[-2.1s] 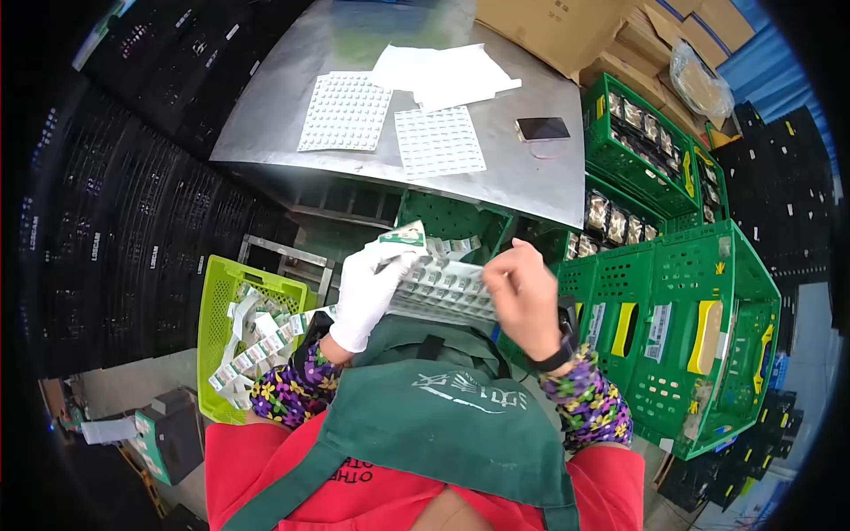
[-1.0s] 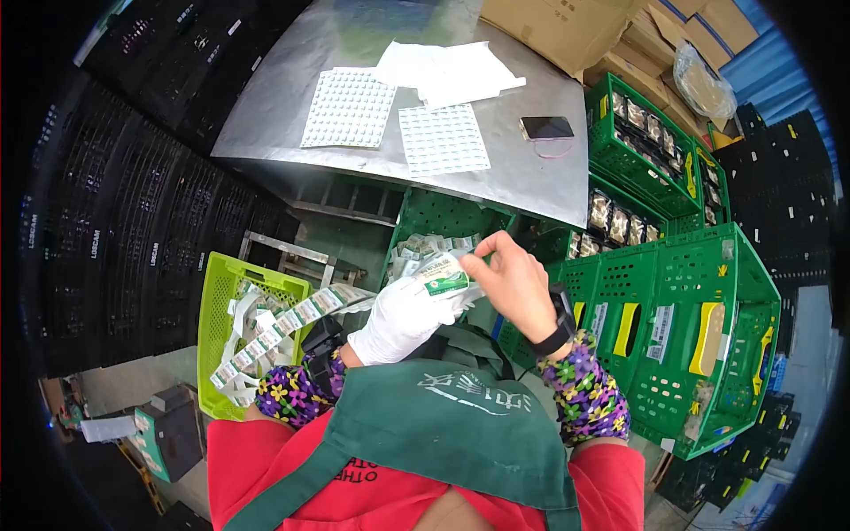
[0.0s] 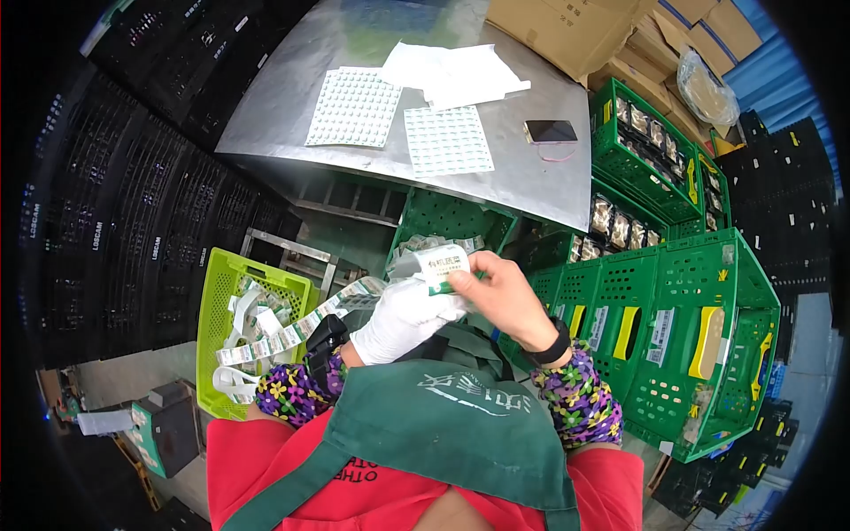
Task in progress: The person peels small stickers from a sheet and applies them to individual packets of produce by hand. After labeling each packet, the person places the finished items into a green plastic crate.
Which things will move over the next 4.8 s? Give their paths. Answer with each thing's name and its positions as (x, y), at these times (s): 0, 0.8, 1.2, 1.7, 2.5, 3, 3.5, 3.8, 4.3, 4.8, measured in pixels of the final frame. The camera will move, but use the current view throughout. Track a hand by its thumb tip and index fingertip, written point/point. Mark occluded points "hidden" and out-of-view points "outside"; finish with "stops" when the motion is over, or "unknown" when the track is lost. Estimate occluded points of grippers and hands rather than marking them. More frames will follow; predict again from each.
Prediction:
sheet of small round stickers: (480, 319) (478, 304) (457, 295) (456, 294) (482, 342) (484, 346) (482, 310) (490, 345) (455, 317) (456, 310)
long strip of green and white produce labels: (441, 267) (435, 263) (420, 247) (428, 248) (447, 271) (458, 254) (443, 269) (460, 262) (433, 263) (430, 257)
left hand: (457, 313)/(464, 300) (445, 300)/(453, 288) (425, 269)/(428, 259) (430, 272)/(437, 263) (439, 293)/(448, 290) (458, 317)/(466, 303) (456, 309)/(459, 296) (466, 329)/(469, 318) (451, 304)/(451, 293) (441, 294)/(445, 283)
right hand: (452, 277)/(455, 276) (493, 262)/(495, 244) (490, 291)/(497, 284) (478, 274)/(485, 277) (473, 258)/(493, 302) (517, 206)/(510, 224) (477, 260)/(497, 270) (479, 228)/(479, 240) (451, 279)/(458, 262) (465, 272)/(475, 264)

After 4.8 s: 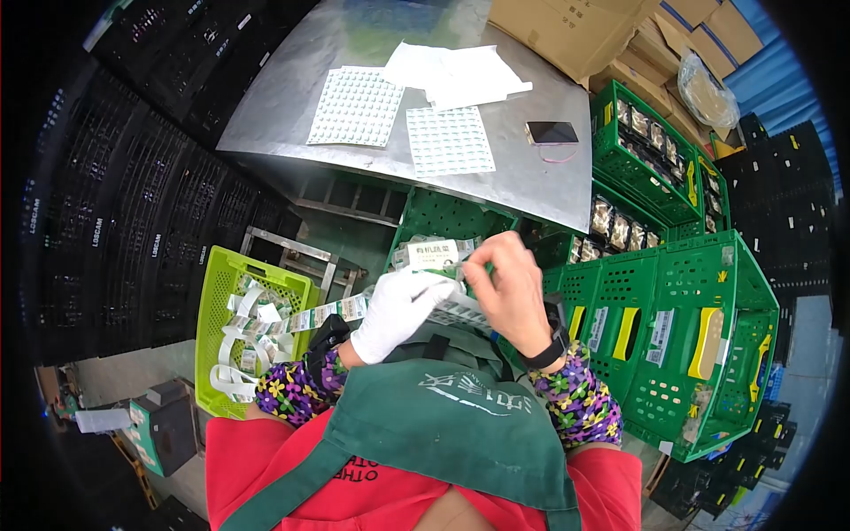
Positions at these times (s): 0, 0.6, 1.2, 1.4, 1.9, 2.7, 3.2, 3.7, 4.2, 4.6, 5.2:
sheet of small round stickers: (458, 309) (473, 313) (461, 318) (459, 313) (454, 303) (446, 285) (456, 308) (465, 304) (474, 322) (465, 310) (457, 282)
long strip of green and white produce labels: (433, 256) (438, 262) (437, 262) (440, 273) (434, 262) (411, 240) (435, 252) (433, 249) (449, 253) (440, 258) (407, 231)
left hand: (443, 293)/(447, 282) (453, 304)/(456, 292) (456, 304)/(456, 296) (457, 314)/(458, 305) (452, 307)/(458, 295) (424, 260)/(435, 256) (450, 279)/(448, 280) (445, 282)/(451, 275) (451, 304)/(458, 297) (453, 299)/(456, 288) (412, 244)/(422, 240)
right hand: (468, 271)/(478, 263) (455, 265)/(470, 258) (458, 272)/(457, 256) (461, 268)/(458, 256) (459, 271)/(461, 259) (484, 288)/(493, 277) (472, 279)/(478, 267) (481, 250)/(491, 241) (503, 222)/(509, 220) (460, 267)/(471, 268) (617, 530)/outside

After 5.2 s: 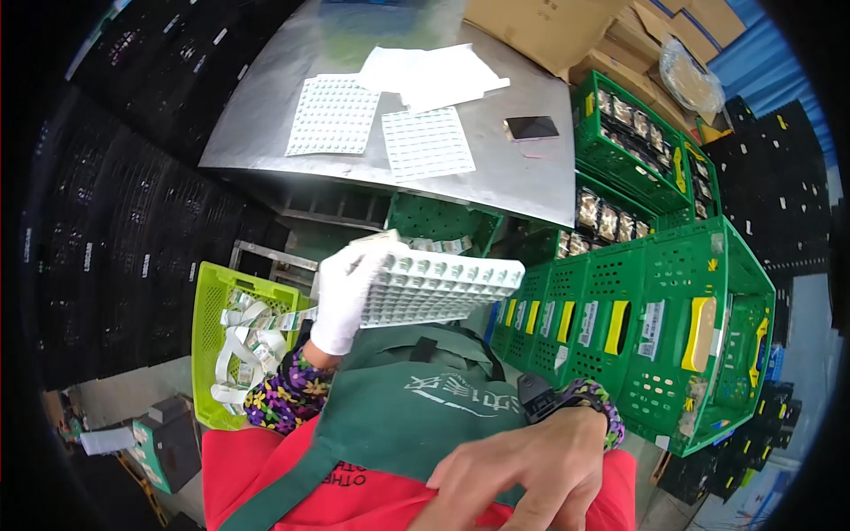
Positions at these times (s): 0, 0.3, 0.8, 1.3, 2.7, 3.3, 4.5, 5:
sheet of small round stickers: (432, 288) (440, 274) (443, 287) (443, 290) (459, 299) (472, 345) (464, 318) (451, 308)
long strip of green and white produce labels: (379, 240) (376, 237) (376, 231) (387, 230) (419, 267) (456, 263) (426, 277) (426, 279)
left hand: (384, 253)/(395, 248) (382, 252)/(392, 245) (380, 240)/(390, 234) (385, 242)/(390, 232) (433, 307)/(442, 290) (446, 333)/(450, 324) (439, 323)/(443, 306) (432, 313)/(442, 298)
right hand: outside (544, 283)/(551, 273) (517, 286)/(528, 270) (526, 275)/(533, 262) (450, 260)/(458, 270) (477, 215)/(459, 216) (453, 273)/(456, 245) (443, 278)/(446, 260)

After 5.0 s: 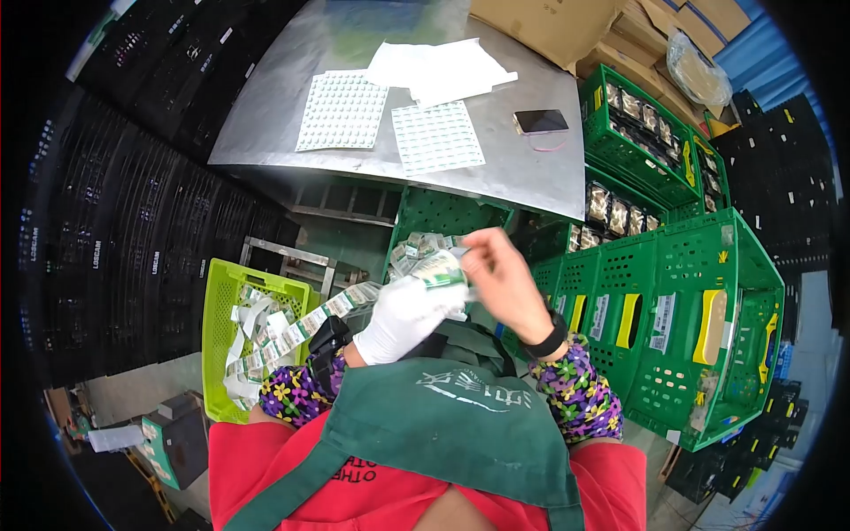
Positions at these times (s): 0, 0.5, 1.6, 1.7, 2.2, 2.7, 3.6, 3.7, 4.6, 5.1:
sheet of small round stickers: (465, 300) (451, 289) (474, 294) (462, 288) (486, 328) (480, 317) (470, 296) (465, 282) (446, 302) (474, 323)
long strip of green and white produce labels: (440, 271) (404, 235) (431, 269) (432, 259) (458, 257) (428, 268) (439, 281) (423, 269) (414, 243) (435, 260)
left hand: (446, 304)/(455, 290) (410, 247)/(414, 238) (445, 306)/(448, 289) (447, 302)/(450, 285) (463, 331)/(467, 318) (446, 302)/(450, 286) (456, 318)/(465, 305) (440, 305)/(446, 290) (428, 269)/(433, 259) (449, 315)/(452, 303)
right hand: (457, 270)/(460, 252) (505, 280)/(512, 271) (463, 243)/(467, 252) (456, 253)/(461, 264) (479, 212)/(473, 223) (455, 263)/(461, 249) (467, 267)/(460, 249) (483, 269)/(482, 246) (474, 267)/(480, 267) (481, 217)/(482, 227)

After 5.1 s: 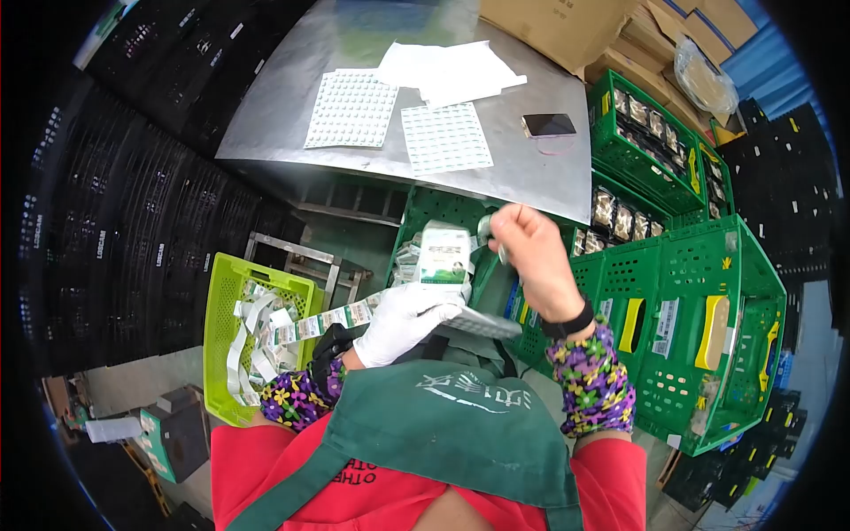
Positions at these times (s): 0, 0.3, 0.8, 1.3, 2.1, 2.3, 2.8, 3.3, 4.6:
sheet of small round stickers: (481, 323) (484, 327) (490, 334) (474, 295) (479, 299) (459, 292) (461, 312) (477, 315) (452, 278)
long strip of green and white produce labels: (444, 259) (439, 265) (456, 253) (443, 278) (446, 278) (421, 252) (437, 259) (437, 257) (393, 237)
left hand: (456, 314)/(459, 303) (458, 313)/(460, 295) (459, 321)/(463, 310) (456, 316)/(462, 297) (455, 316)/(460, 299) (437, 284)/(444, 272) (451, 284)/(451, 278) (454, 302)/(459, 288) (402, 253)/(409, 254)
right hand: (490, 217)/(491, 227) (459, 260)/(465, 269) (497, 221)/(492, 219) (471, 259)/(474, 252) (481, 262)/(480, 247) (476, 290)/(481, 275) (466, 276)/(468, 270) (461, 248)/(478, 214) (523, 272)/(532, 248)

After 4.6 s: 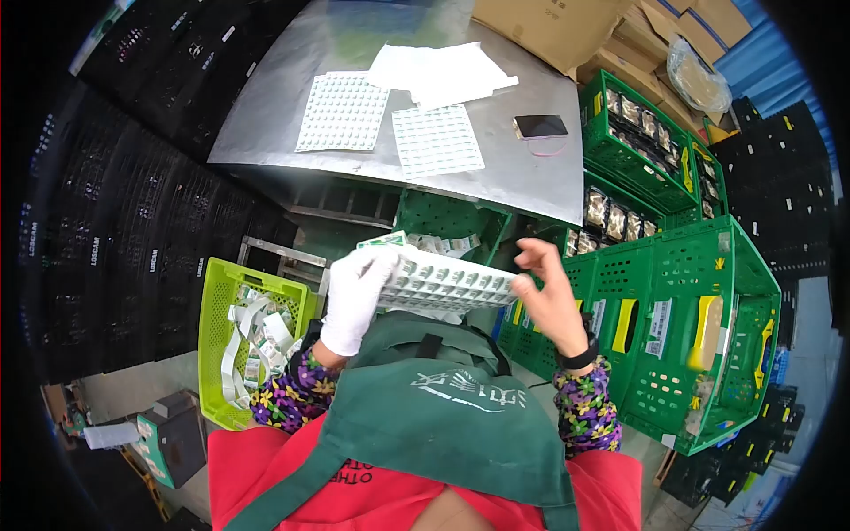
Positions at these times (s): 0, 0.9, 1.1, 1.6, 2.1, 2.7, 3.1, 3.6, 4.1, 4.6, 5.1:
sheet of small round stickers: (442, 283) (450, 294) (447, 297) (439, 301) (479, 334) (458, 306) (472, 317) (469, 303) (456, 295) (443, 287) (449, 305)
long strip of green and white produce labels: (382, 242) (393, 234) (396, 234) (394, 232) (459, 255) (433, 265) (426, 252) (434, 272) (432, 273) (399, 252) (411, 244)
left hand: (392, 258)/(399, 259) (391, 243)/(400, 241) (392, 247)/(399, 235) (406, 258)/(411, 249) (448, 323)/(456, 314) (443, 306)/(447, 293) (444, 305)/(448, 294) (447, 315)/(456, 302) (446, 317)/(449, 303) (409, 269)/(415, 260) (421, 257)/(422, 251)
right hand: (514, 275)/(522, 251) (518, 270)/(514, 278) (520, 278)/(527, 260) (533, 255)/(540, 258) (498, 188)/(497, 194) (458, 270)/(471, 269) (482, 234)/(480, 224) (454, 264)/(455, 269) (453, 266)/(452, 244) (488, 291)/(499, 275) (484, 281)/(486, 275)

